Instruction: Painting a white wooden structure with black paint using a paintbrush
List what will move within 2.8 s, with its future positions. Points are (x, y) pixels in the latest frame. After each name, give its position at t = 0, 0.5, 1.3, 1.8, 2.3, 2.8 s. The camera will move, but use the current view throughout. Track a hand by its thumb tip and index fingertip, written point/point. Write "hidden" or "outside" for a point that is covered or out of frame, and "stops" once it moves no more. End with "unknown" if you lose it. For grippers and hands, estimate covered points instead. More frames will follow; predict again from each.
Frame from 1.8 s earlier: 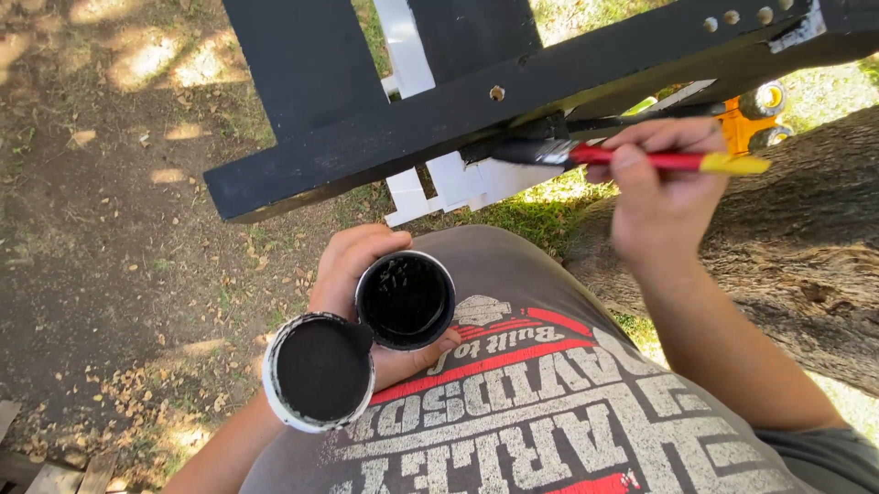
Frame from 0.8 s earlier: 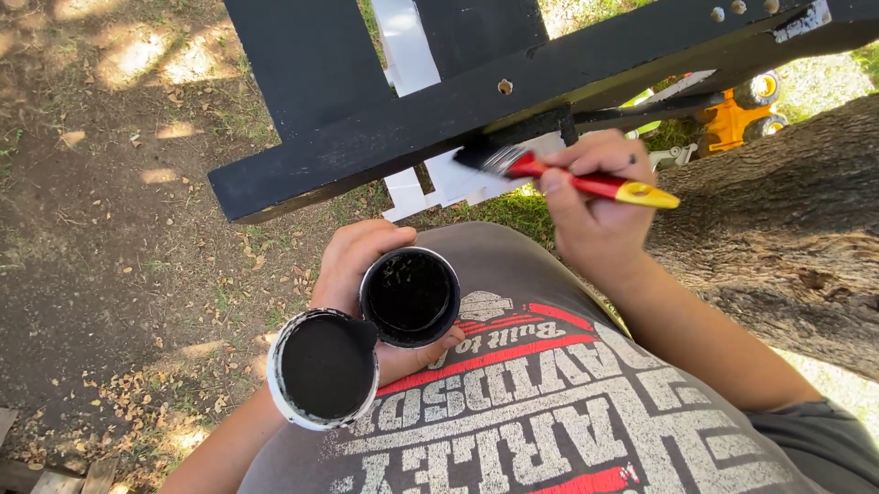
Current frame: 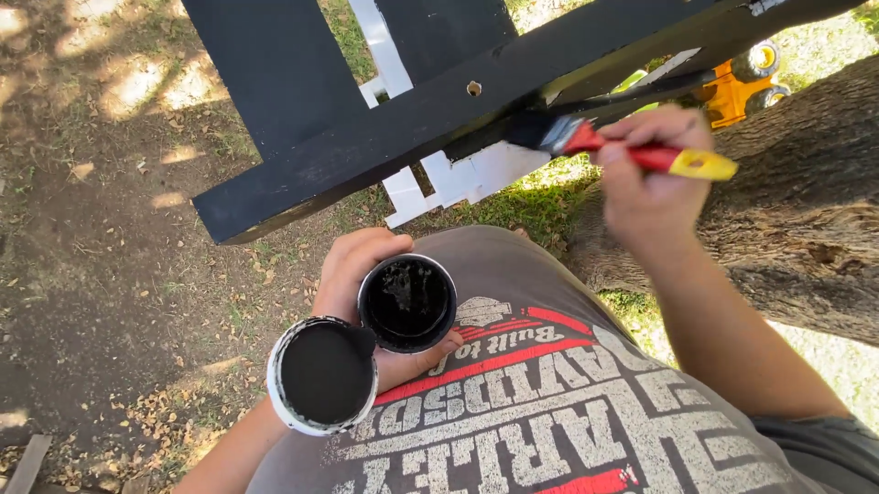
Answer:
red paintbrush with yellow tip: (611, 147) (620, 143) (556, 153) (635, 125) (583, 126) (723, 195)
black paint jar with white flip lid: (407, 302) (427, 303) (408, 327) (382, 332) (385, 322) (514, 275)
left hand: (454, 341)/(408, 246) (473, 341)/(429, 250) (460, 357)/(404, 272) (437, 362)/(376, 280) (441, 354)/(387, 270) (553, 328)/(537, 222)
right hand: (613, 146)/(631, 146) (612, 143)/(626, 137) (544, 154)/(556, 151) (624, 115)/(638, 118) (578, 127)/(586, 125) (715, 205)/(735, 205)

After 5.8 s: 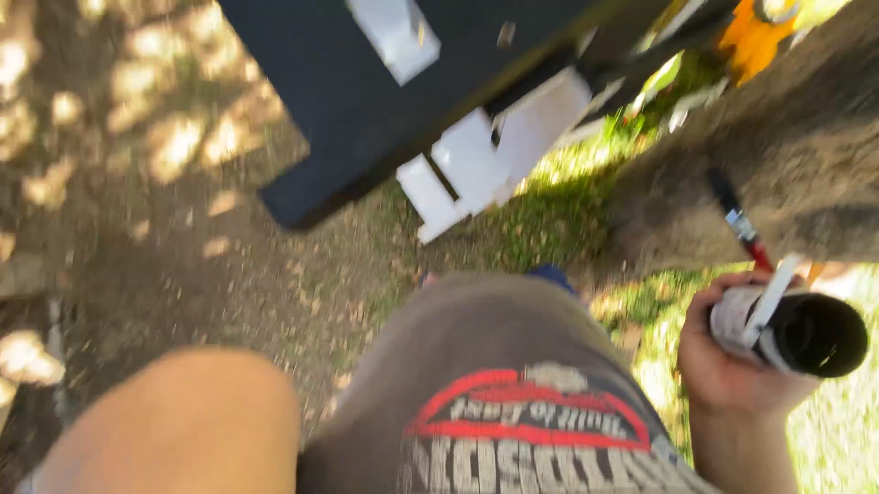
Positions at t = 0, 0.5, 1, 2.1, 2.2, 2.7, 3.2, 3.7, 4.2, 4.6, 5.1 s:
red paintbrush with yellow tip: (754, 250) (867, 155) (798, 160) (588, 471) outside outside outside (609, 370) (612, 198) (558, 172) (560, 191)
black paint jar with white flip lid: (794, 329) outside (863, 239) (340, 393) (341, 398) (305, 446) (311, 444) (375, 390) (445, 355) (440, 333) (378, 343)
right hand: (813, 300)/(783, 269) outside/(850, 76) (872, 193)/(851, 178) unknown

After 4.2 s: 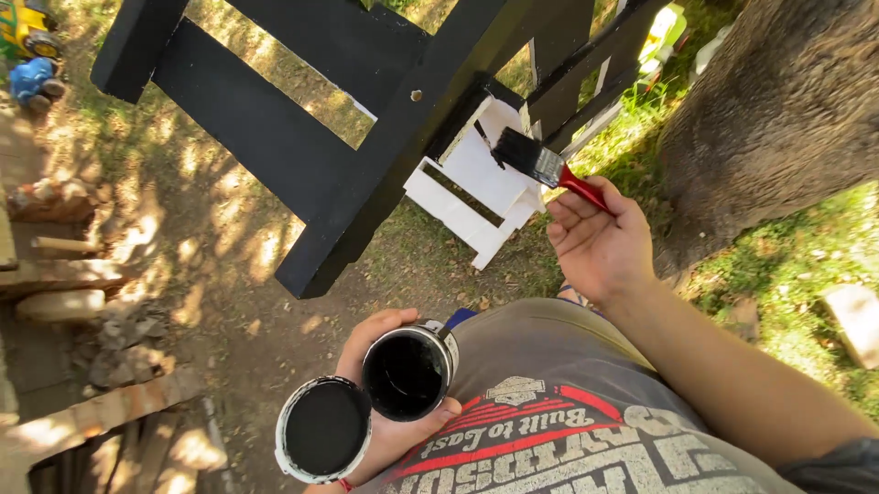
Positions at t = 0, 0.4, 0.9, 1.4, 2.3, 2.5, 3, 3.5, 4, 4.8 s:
red paintbrush with yellow tip: (577, 187) (527, 179) (536, 195) (531, 195) (499, 213) (518, 222) (498, 232) (490, 228) (517, 224) (516, 181)
black paint jar with white flip lid: (411, 369) (407, 351) (356, 371) (357, 378) (346, 364) (342, 361) (343, 360) (346, 360) (344, 362) (332, 357)
left hand: (453, 403)/(399, 318) (439, 392)/(401, 301) (382, 409)/(352, 319) (380, 417)/(360, 325) (366, 403)/(350, 312) (364, 400)/(346, 308) (365, 403)/(348, 308) (368, 401)/(349, 305) (369, 401)/(347, 308) (356, 393)/(335, 303)
right hand: (601, 191)/(586, 183) (551, 191)/(542, 180) (558, 212)/(552, 200) (547, 213)/(545, 201) (513, 236)/(507, 218) (532, 243)/(519, 229) (504, 260)/(496, 244) (499, 252)/(486, 237) (523, 248)/(512, 237) (535, 189)/(522, 178)

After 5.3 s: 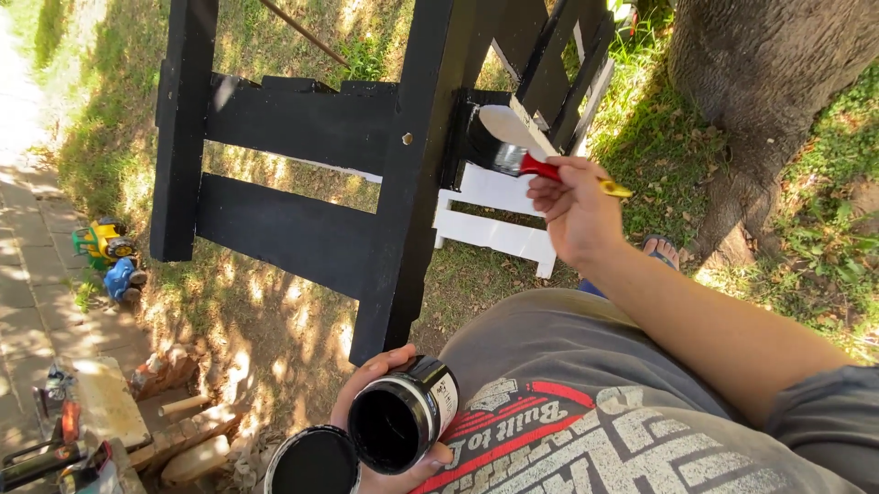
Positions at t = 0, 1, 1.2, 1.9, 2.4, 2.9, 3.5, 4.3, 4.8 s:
red paintbrush with yellow tip: (541, 169) (524, 182) (520, 166) (556, 172) (553, 166) (510, 187) (526, 216) (511, 202) (571, 178)
black paint jar with white flip lid: (402, 414) (366, 421) (362, 421) (367, 423) (373, 425) (365, 433) (350, 440) (379, 425) (423, 380)
left hand: (438, 450)/(382, 359) (401, 455)/(351, 364) (399, 456)/(348, 364) (404, 458)/(355, 366) (412, 464)/(358, 368) (404, 471)/(351, 378) (388, 482)/(339, 385) (418, 460)/(362, 369) (463, 416)/(400, 331)
right hand: (560, 172)/(553, 163) (530, 192)/(523, 181) (529, 178)/(525, 173) (568, 171)/(559, 164) (569, 159)/(560, 162) (517, 193)/(512, 188) (530, 220)/(523, 219) (530, 223)/(502, 217) (592, 168)/(581, 180)

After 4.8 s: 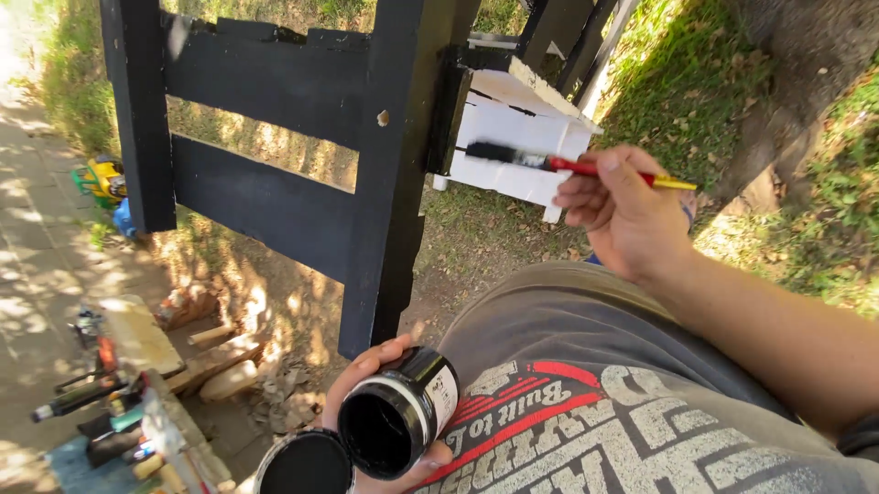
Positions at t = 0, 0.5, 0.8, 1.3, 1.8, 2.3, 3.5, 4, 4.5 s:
red paintbrush with yellow tip: (574, 166) (545, 163) (572, 164) (536, 168) (490, 175) (632, 129) (553, 153) (537, 191) (671, 96)
black paint jar with white flip lid: (397, 413) (402, 403) (396, 404) (399, 394) (384, 407) (379, 413) (379, 415) (356, 441) (369, 435)
left hand: (437, 451)/(373, 358) (439, 441)/(372, 354) (434, 443)/(372, 352) (435, 433)/(367, 350) (425, 447)/(360, 359) (417, 448)/(355, 358) (422, 462)/(353, 365) (391, 477)/(336, 384) (404, 476)/(348, 376)
right hand: (600, 155)/(586, 171) (558, 147)/(557, 164) (586, 150)/(588, 171) (527, 158)/(530, 178) (477, 159)/(525, 200) (652, 101)/(655, 122) (562, 182)/(560, 180) (543, 217)/(538, 208) (716, 71)/(671, 100)

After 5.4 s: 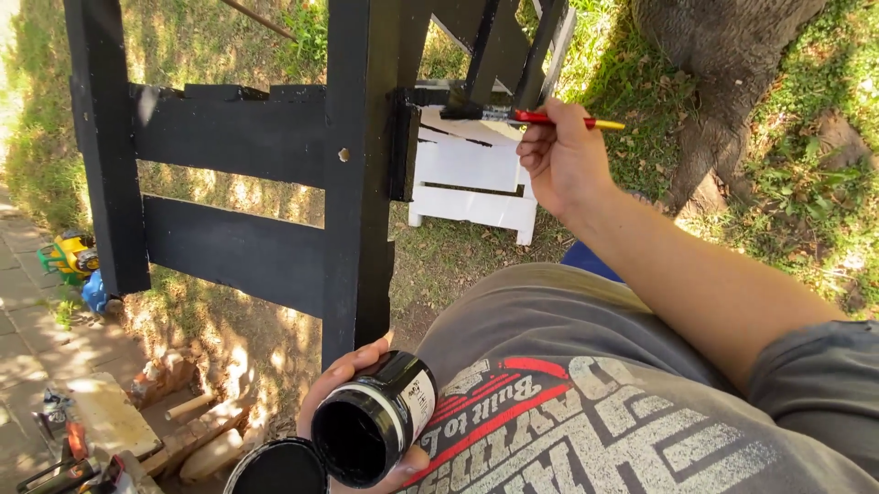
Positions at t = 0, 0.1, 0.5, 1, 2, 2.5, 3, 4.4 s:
red paintbrush with yellow tip: (532, 117) (539, 118) (579, 112) (531, 126) (529, 66) (575, 80) (535, 150) (528, 108)
black paint jar with white flip lid: (374, 417) (373, 417) (366, 423) (373, 429) (416, 427) (419, 454) (419, 470) (403, 451)
left hand: (412, 454)/(343, 365) (412, 453)/(347, 365) (409, 461)/(336, 372) (413, 466)/(344, 376) (468, 455)/(375, 380) (475, 487)/(377, 414) outside/(376, 424) (448, 488)/(377, 401)
right hand: (548, 102)/(536, 118) (554, 102)/(543, 119) (594, 93)/(579, 104) (539, 124)/(523, 128) (528, 49)/(540, 50) (568, 76)/(566, 79) (535, 161)/(524, 155) (529, 96)/(531, 106)

